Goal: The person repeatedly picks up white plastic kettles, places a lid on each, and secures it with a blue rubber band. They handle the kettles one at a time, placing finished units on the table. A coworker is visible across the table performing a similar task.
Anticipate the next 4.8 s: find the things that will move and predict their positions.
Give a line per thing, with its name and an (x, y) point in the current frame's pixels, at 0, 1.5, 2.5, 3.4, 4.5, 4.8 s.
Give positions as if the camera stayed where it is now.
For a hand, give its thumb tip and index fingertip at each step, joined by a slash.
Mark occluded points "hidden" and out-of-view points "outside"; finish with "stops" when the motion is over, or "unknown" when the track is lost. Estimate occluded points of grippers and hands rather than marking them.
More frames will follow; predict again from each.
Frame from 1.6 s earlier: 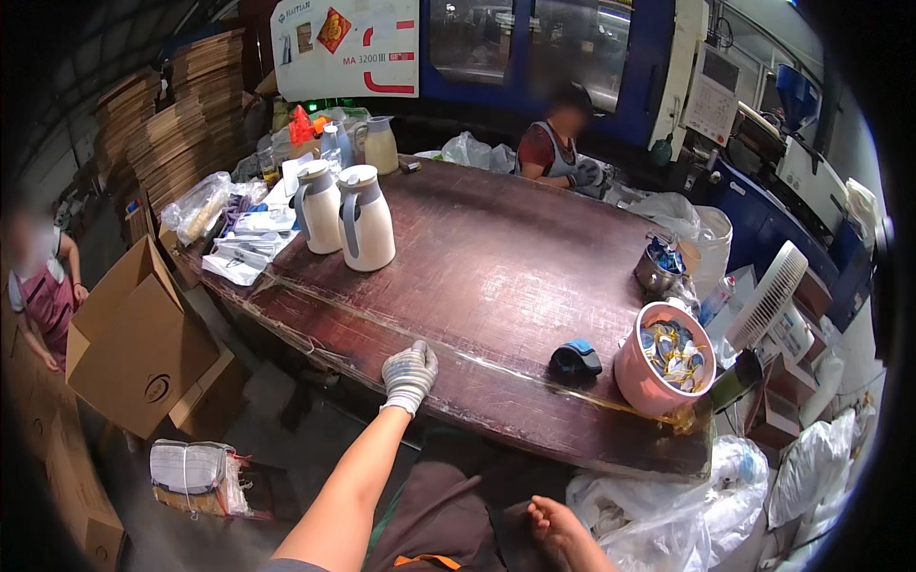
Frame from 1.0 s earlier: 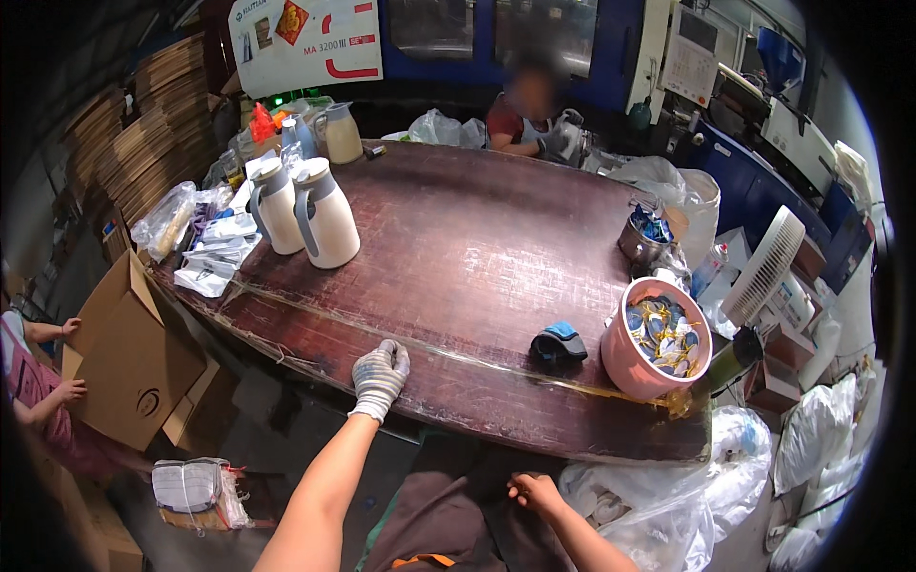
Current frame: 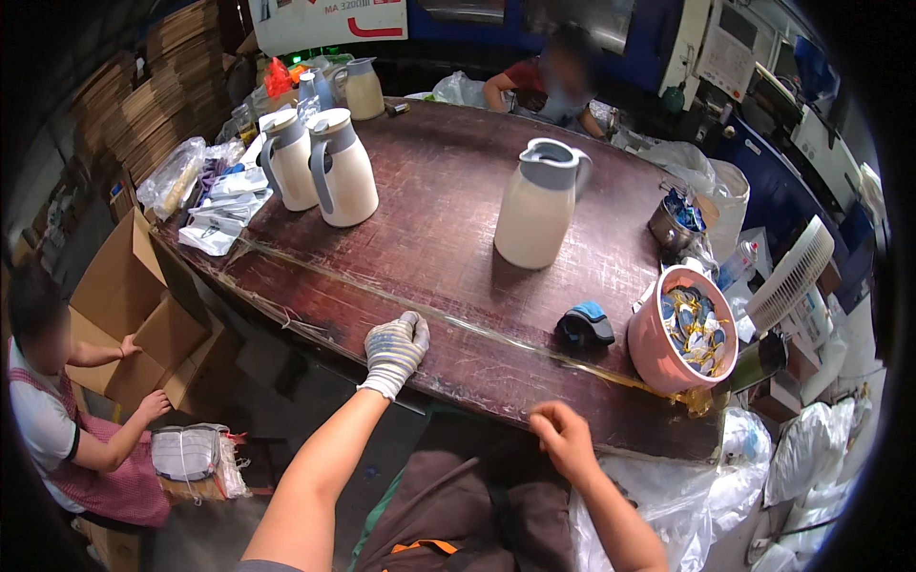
white kettle with grey handle: (538, 207) (507, 504) (506, 512) (518, 518) (458, 519) (456, 527)
white kettle lid: hidden hidden hidden (586, 503) (510, 547) (512, 556)
left hand: (424, 322)/(415, 323) (471, 474)/(480, 454) (510, 492)/(520, 471) (519, 521)/(535, 491) (514, 469)/(522, 451) (531, 474)/(532, 464)
right hand: (533, 421)/(533, 418) (631, 514)/(635, 508) (603, 499)/(624, 486) (572, 535)/(603, 503) (497, 571)/(484, 541) outside/(485, 549)

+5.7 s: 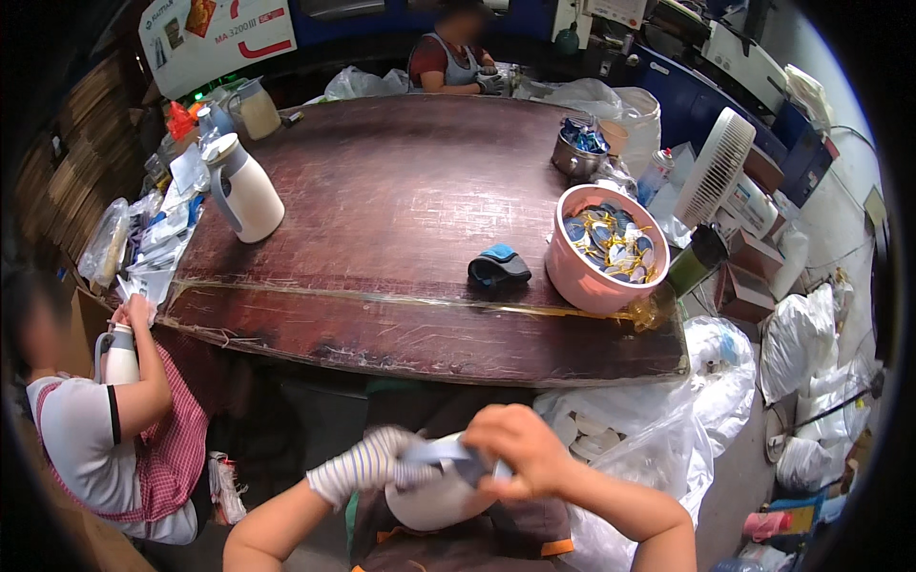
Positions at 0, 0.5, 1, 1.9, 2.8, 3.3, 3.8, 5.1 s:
white kettle with grey handle: (437, 486) (454, 442) stops
white kettle lid: (491, 458) (467, 380) (452, 362) (458, 360) (452, 363) (447, 363) (470, 362) (470, 362)
round blue and white tag with gold string: hidden hidden (637, 245) (667, 212) (660, 242) (672, 181) (616, 236) (536, 251)
left hand: (432, 481)/(435, 475) (484, 457)/(490, 457) (466, 426)/(478, 432) (429, 408)/(470, 432) (433, 413)/(468, 432) (429, 418)/(463, 434) (481, 317)/(475, 285) (532, 258)/(529, 249)
right hand: (479, 484)/(471, 440) (627, 267)/(627, 264) (650, 247)/(648, 240) (671, 218)/(673, 216) (662, 250)/(659, 246) (669, 191)/(672, 184) (621, 241)/(618, 228) (583, 256)/(582, 254)

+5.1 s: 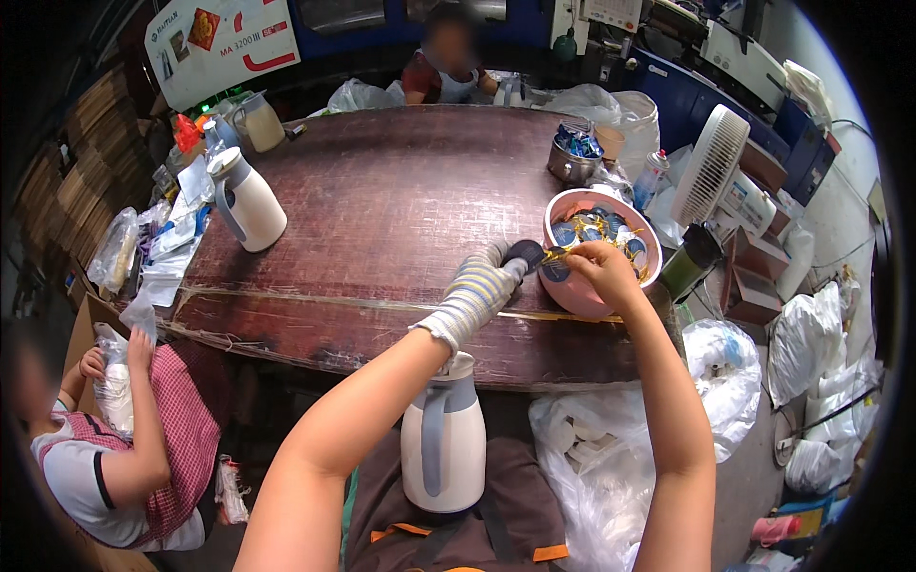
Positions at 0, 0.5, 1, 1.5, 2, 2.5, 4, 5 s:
round blue and white tag with gold string: (524, 256) (473, 205) (520, 231) (564, 181) (556, 185) (497, 204) (428, 420) (461, 412)
round blue and white tag with gold string: (555, 267) (584, 257) (554, 264) (577, 239) (529, 281) (507, 323) (598, 264) (598, 264)
left hand: (519, 262)/(517, 254) (477, 208)/(475, 211) (523, 234)/(524, 232) (568, 186)/(566, 181) (555, 185)/(556, 184) (495, 204)/(501, 209) (431, 429)/(430, 419) (436, 425)/(444, 402)
right hand: (572, 260)/(571, 258) (608, 246)/(609, 248) (588, 256)/(589, 253) (594, 245)/(592, 237) (562, 258)/(546, 247) (504, 297)/(491, 296) (459, 434)/(456, 443) (453, 426)/(448, 401)

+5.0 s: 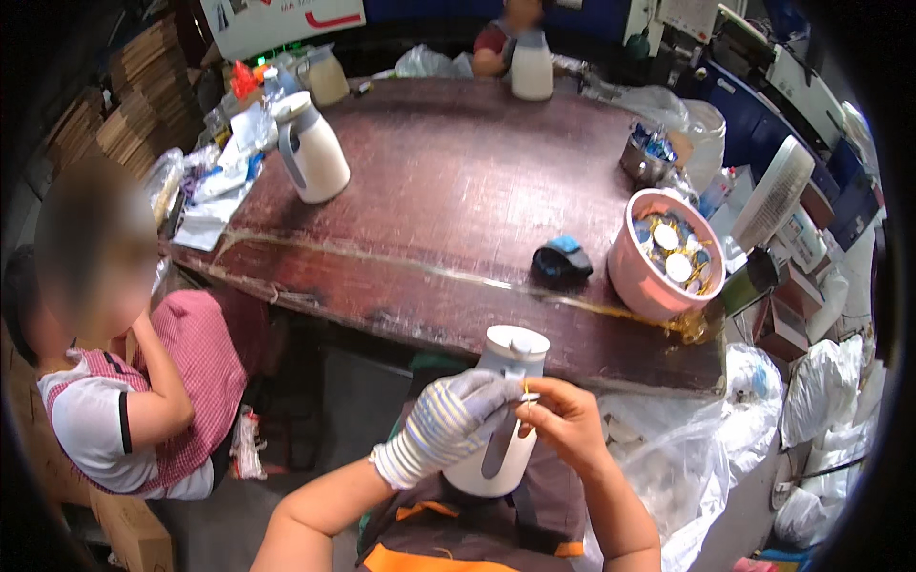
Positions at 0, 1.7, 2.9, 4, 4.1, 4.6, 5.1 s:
white kettle with grey handle: (495, 422) (444, 448) (449, 424) (320, 162) stops
white kettle with grey handle: (531, 67) (531, 67) (531, 67) (535, 178) (500, 177) (481, 353) (586, 406)
white kettle lid: (517, 342) (461, 387) (448, 371) (298, 114) stops
round blue and white tag with gold string: (527, 398) (499, 459) (396, 469) hidden hidden hidden hidden
black and blue wrist brace: (561, 260) (561, 260) (561, 260) (561, 260) (561, 260) (591, 261) (589, 263)
left hand: (498, 407)/(515, 385) (437, 420)/(426, 392) (417, 426)/(392, 389) (460, 304)/(458, 277) (498, 309)/(486, 274) (420, 415)/(421, 416) (502, 440)/(504, 434)
right hand: (516, 411)/(513, 384) (501, 468)/(509, 462) (511, 464)/(513, 457) (547, 243)/(555, 238) (504, 284)/(514, 261) (562, 292)/(573, 274) (624, 464)/(628, 455)

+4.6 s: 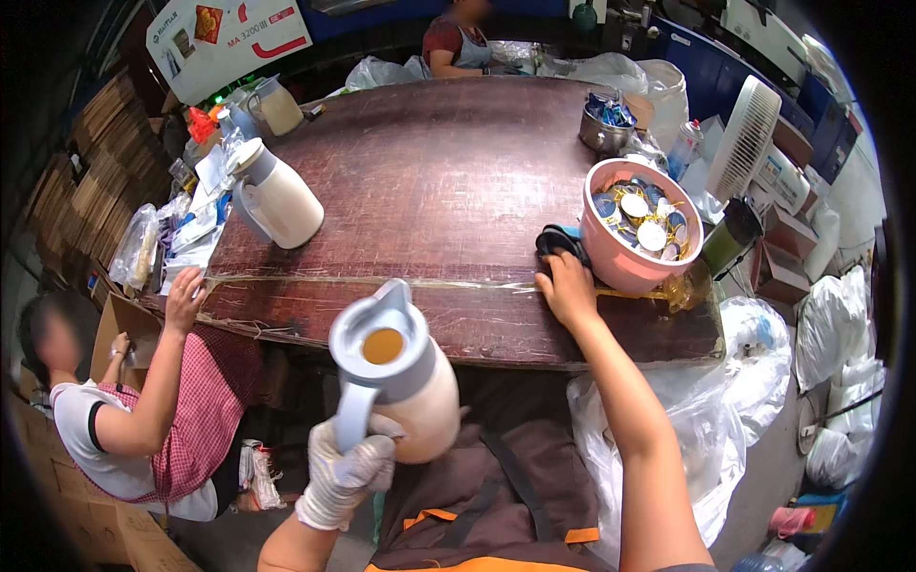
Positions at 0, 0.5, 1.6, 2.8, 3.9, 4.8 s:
white kettle with grey handle: (398, 379) (500, 424) (476, 436) (446, 466) (454, 464) (442, 476)
white kettle lid: hidden hidden (640, 415) (498, 467) (507, 454) (475, 473)
left hand: (386, 434)/(393, 434) (484, 445)/(487, 438) (491, 448)/(487, 420) (463, 417)/(470, 385) (450, 424)/(475, 401) (457, 420)/(460, 409)
right hand: (533, 282)/(542, 262) (634, 441)/(638, 431) (630, 425)/(641, 398) (501, 489)/(480, 448) (497, 485)/(472, 440) (476, 503)/(460, 447)

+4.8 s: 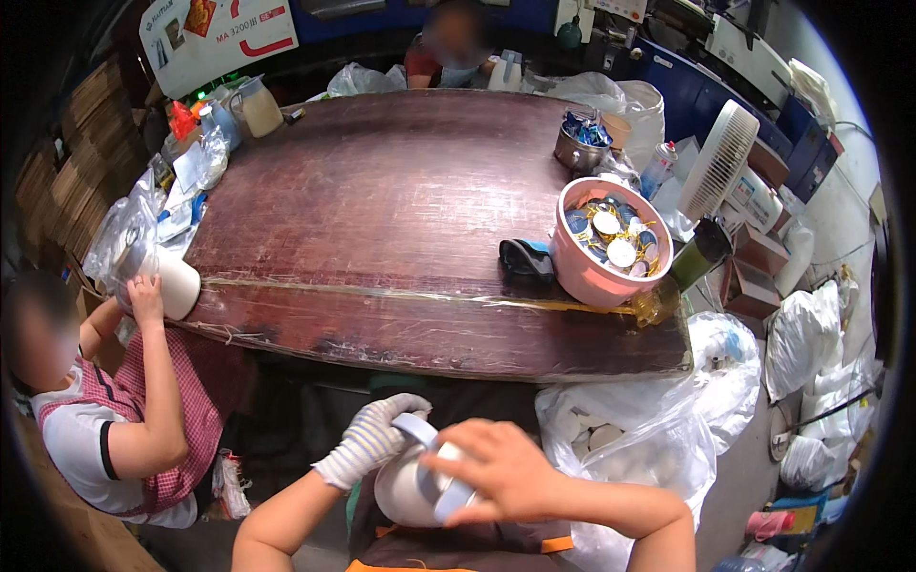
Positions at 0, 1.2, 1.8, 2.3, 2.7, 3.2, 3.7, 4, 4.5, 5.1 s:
white kettle with grey handle: (415, 483) (449, 427) (447, 429) (440, 434) (431, 444) (415, 451) (293, 359) (251, 310) (211, 204) (211, 204)
white kettle lid: (451, 479) (444, 354) (446, 354) (441, 355) (444, 370) (422, 382) (268, 283) (212, 261) (193, 165) (193, 165)
round blue and white tag with gold string: hidden (637, 222) (419, 405) (443, 403) (513, 368) (478, 443) (237, 331) (208, 301) hidden hidden
left hand: (429, 428)/(432, 418) (459, 412)/(479, 419) (418, 407)/(421, 405) (419, 412)/(416, 391) (417, 419)/(409, 394) (404, 419)/(393, 400) (262, 354)/(242, 323) (223, 306)/(204, 303) (244, 258)/(222, 242) (349, 304)/(347, 303)
right hand: (452, 509)/(434, 454) (643, 232)/(637, 228) (503, 391)/(486, 394) (440, 419)/(435, 394) (500, 382)/(515, 384) (471, 451)/(485, 450) (486, 452)/(482, 446) (485, 481)/(482, 473) (493, 467)/(496, 456) (477, 459)/(481, 454)

